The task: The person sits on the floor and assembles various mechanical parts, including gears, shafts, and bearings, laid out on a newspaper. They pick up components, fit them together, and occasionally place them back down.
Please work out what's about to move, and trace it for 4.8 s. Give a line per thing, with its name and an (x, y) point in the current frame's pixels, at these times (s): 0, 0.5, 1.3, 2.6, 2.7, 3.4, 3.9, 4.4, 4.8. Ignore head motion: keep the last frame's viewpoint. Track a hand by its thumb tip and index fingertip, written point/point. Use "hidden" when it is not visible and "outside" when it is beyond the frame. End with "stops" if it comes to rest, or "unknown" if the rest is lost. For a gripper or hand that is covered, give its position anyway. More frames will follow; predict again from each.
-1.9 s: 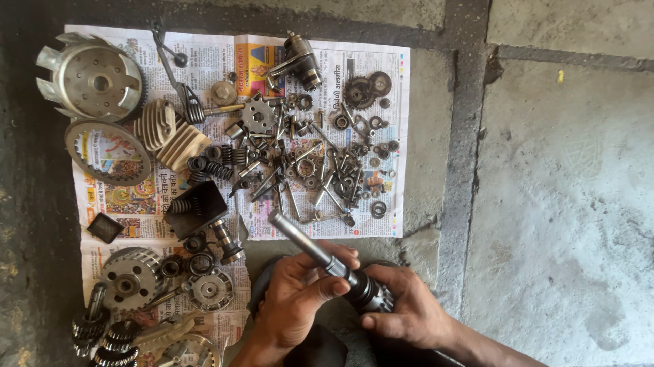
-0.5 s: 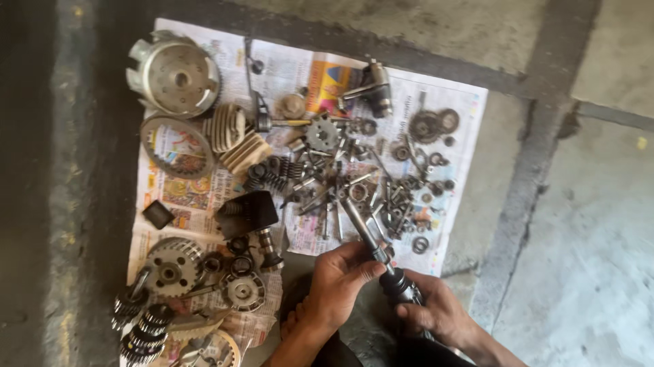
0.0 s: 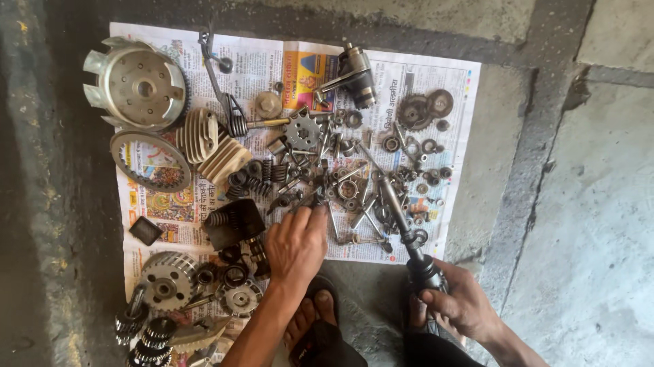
geared steel shaft: (411, 243) (424, 254) (416, 252) (335, 268) (342, 269) (348, 273) (361, 267) (357, 274) (356, 279)
thin metal washer: (320, 207) (338, 215) (335, 221) (366, 274) (374, 275) (405, 262) (408, 281) (409, 288) (410, 281)
left hand: (316, 220)/(315, 210) (326, 224)/(325, 219) (333, 231)/(340, 214) (349, 268)/(381, 220) (354, 273)/(383, 220) (384, 276)/(393, 258) (398, 286)/(392, 288) (402, 283)/(397, 276) (404, 289)/(398, 282)
right hand: (424, 297)/(415, 290) (440, 315)/(429, 310) (435, 314)/(419, 300) (487, 266)/(423, 227) (441, 281)/(418, 237) (408, 272)/(408, 270) (453, 259)/(407, 234) (436, 298)/(398, 241) (418, 292)/(422, 281)

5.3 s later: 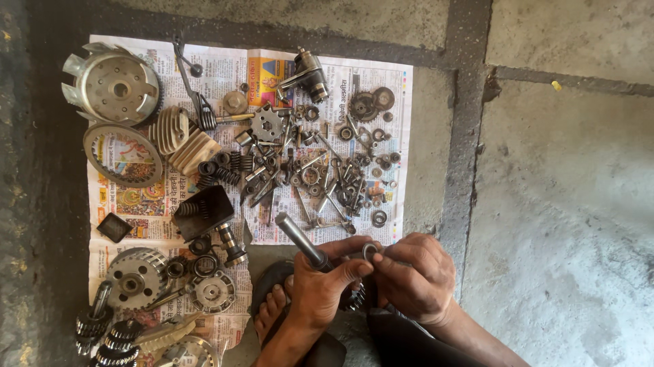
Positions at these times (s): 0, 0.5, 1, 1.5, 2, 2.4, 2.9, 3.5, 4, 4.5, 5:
geared steel shaft: (319, 259) (317, 263) (317, 263) (317, 263) (317, 263) (312, 261) (321, 260) (324, 280) (357, 254) (344, 207) (322, 187)
thin metal washer: (371, 251) (371, 265) (369, 265) (370, 264) (368, 266) (355, 257) (363, 249) (285, 214) (291, 207) (285, 201) (288, 201)
dark metal washer: hidden hidden hidden hidden hidden hidden hidden (270, 225) (287, 221) stops
left hand: (370, 266)/(369, 244) (367, 278)/(367, 255) (369, 281)/(367, 258) (369, 279)/(368, 256) (367, 279)/(365, 257) (362, 270)/(357, 245) (368, 265)/(359, 231) (310, 219)/(304, 195) (283, 196)/(301, 191) (281, 201)/(295, 184) (282, 209)/(291, 183)
right hand: (369, 266)/(378, 257) (369, 281)/(374, 271) (371, 286)/(371, 273) (370, 284)/(372, 273) (371, 286)/(371, 273) (415, 249)/(405, 251) (364, 273)/(346, 258) (345, 315)/(348, 290) (366, 299)/(369, 297) (351, 244)/(355, 244) (336, 218)/(347, 214)

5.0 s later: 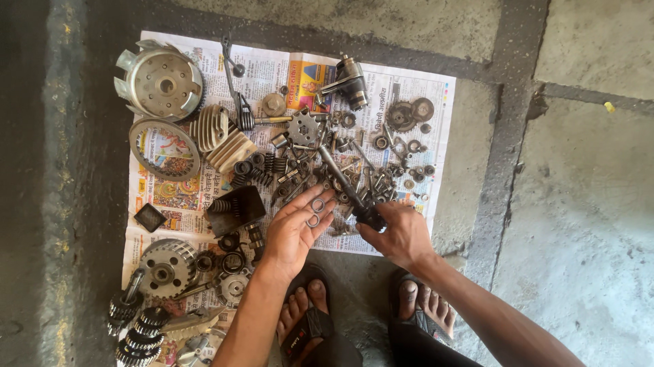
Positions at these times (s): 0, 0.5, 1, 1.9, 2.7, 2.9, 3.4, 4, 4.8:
geared steel shaft: (353, 194) (331, 194) (332, 195) (332, 195) (332, 195) (332, 195) (332, 195) (330, 191) (391, 240)
dark metal washer: (312, 221) (318, 228) (325, 234) (387, 251) (392, 258) (395, 261) (333, 236) hidden hidden
left hand: (310, 211)/(321, 186) (307, 218)/(314, 194) (313, 237)/(318, 226) (378, 252)/(382, 237) (383, 260)/(383, 244) (387, 266)/(386, 246) (332, 238)/(330, 226) (311, 226)/(314, 208) (321, 211)/(315, 208)
right hand: (363, 226)/(374, 222) (348, 227)/(369, 220) (376, 234)/(374, 216) (395, 251)/(395, 247) (400, 265)/(403, 262) (401, 268)/(407, 263) (382, 262)/(382, 242) (345, 221)/(355, 202) (405, 273)/(391, 256)

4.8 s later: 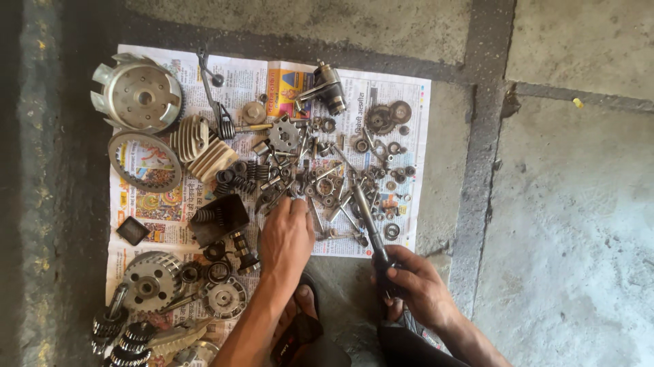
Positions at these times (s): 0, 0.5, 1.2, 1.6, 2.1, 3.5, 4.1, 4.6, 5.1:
geared steel shaft: (375, 240) (360, 255) (368, 258) (371, 260) (376, 262) (376, 223) (381, 132) (376, 141) (362, 216)
thin metal washer: (298, 200) (331, 206) hidden hidden hidden hidden hidden hidden hidden
left hand: (306, 216)/(300, 214) (327, 212)/(334, 204) (363, 257)/(356, 222) (369, 273)/(365, 230) (379, 282)/(376, 238) (313, 238)/(306, 225) (289, 230)/(294, 214) (252, 236)/(250, 224) (172, 235)/(171, 221)
right hand: (390, 271)/(377, 257) (382, 289)/(369, 273) (381, 294)/(375, 269) (387, 301)/(379, 271) (389, 303)/(383, 267) (386, 255)/(390, 231) (387, 155)/(394, 138) (393, 142)/(381, 137) (389, 237)/(371, 229)

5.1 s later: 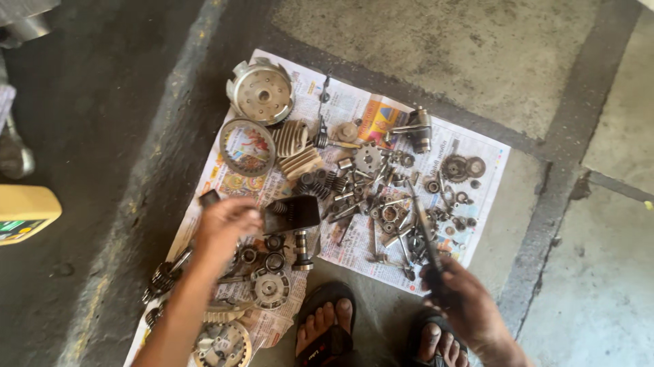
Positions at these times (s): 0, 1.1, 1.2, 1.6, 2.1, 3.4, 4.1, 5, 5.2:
geared steel shaft: (429, 250) (391, 115) (383, 106) (358, 124) (340, 124) (357, 112) stops
dark engine valve: (324, 97) (324, 97) (324, 97) (324, 97) (324, 97) (278, 72) (302, 70) stops
left hand: (253, 216)/(255, 204) (354, 249)/(361, 240) (353, 242)/(363, 233) (319, 125)/(301, 105) (314, 110)/(307, 111) (315, 137)/(303, 127) (340, 211)/(332, 179) (357, 218)/(357, 214) (346, 179)/(339, 179)
right hand: (449, 277)/(429, 266) (407, 118)/(403, 107) (389, 107)/(388, 95) (367, 134)/(360, 108) (340, 103)/(341, 89) (274, 62)/(271, 58) (411, 161)/(404, 155) (456, 281)/(445, 261) (456, 281)/(444, 258)

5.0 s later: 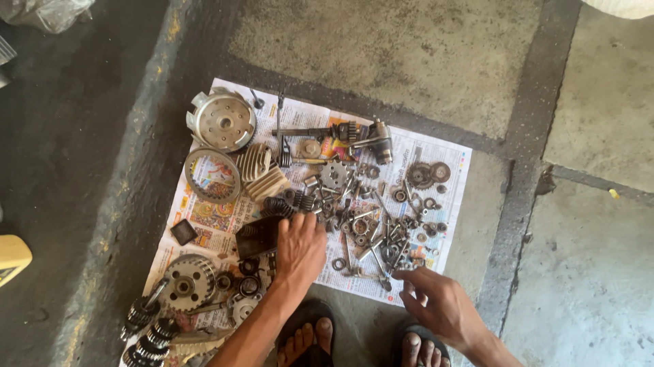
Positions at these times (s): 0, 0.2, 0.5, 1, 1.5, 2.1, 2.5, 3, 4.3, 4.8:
toothed clutch plate ring: (213, 175) (213, 175) (213, 175) (213, 175) (213, 175) (192, 177) stops
rounded finned metal cover: (253, 162) (253, 162) (253, 162) (253, 162) (247, 161) (239, 160) (234, 155) (228, 164) stops
rectangular finned metal cover: (267, 185) (267, 185) (267, 185) (267, 185) (267, 185) (259, 177) hidden hidden (241, 182) (241, 182)
left hand: (313, 238)/(314, 234) (291, 202)/(285, 203) (238, 92)/(241, 92) (244, 88)/(247, 90) (261, 145)/(256, 124) (249, 186)/(250, 160) (252, 194)/(277, 171) (257, 195)/(270, 177) (368, 205)/(368, 206) (353, 223)/(362, 224)
right hand: (406, 294)/(395, 274) (408, 293)/(395, 271) (406, 284)/(396, 262) (407, 280)/(400, 255) (409, 282)/(398, 254) (410, 296)/(402, 270) (409, 299)/(399, 272) (416, 304)/(408, 280) (389, 226)/(384, 215) (384, 196)/(392, 194)

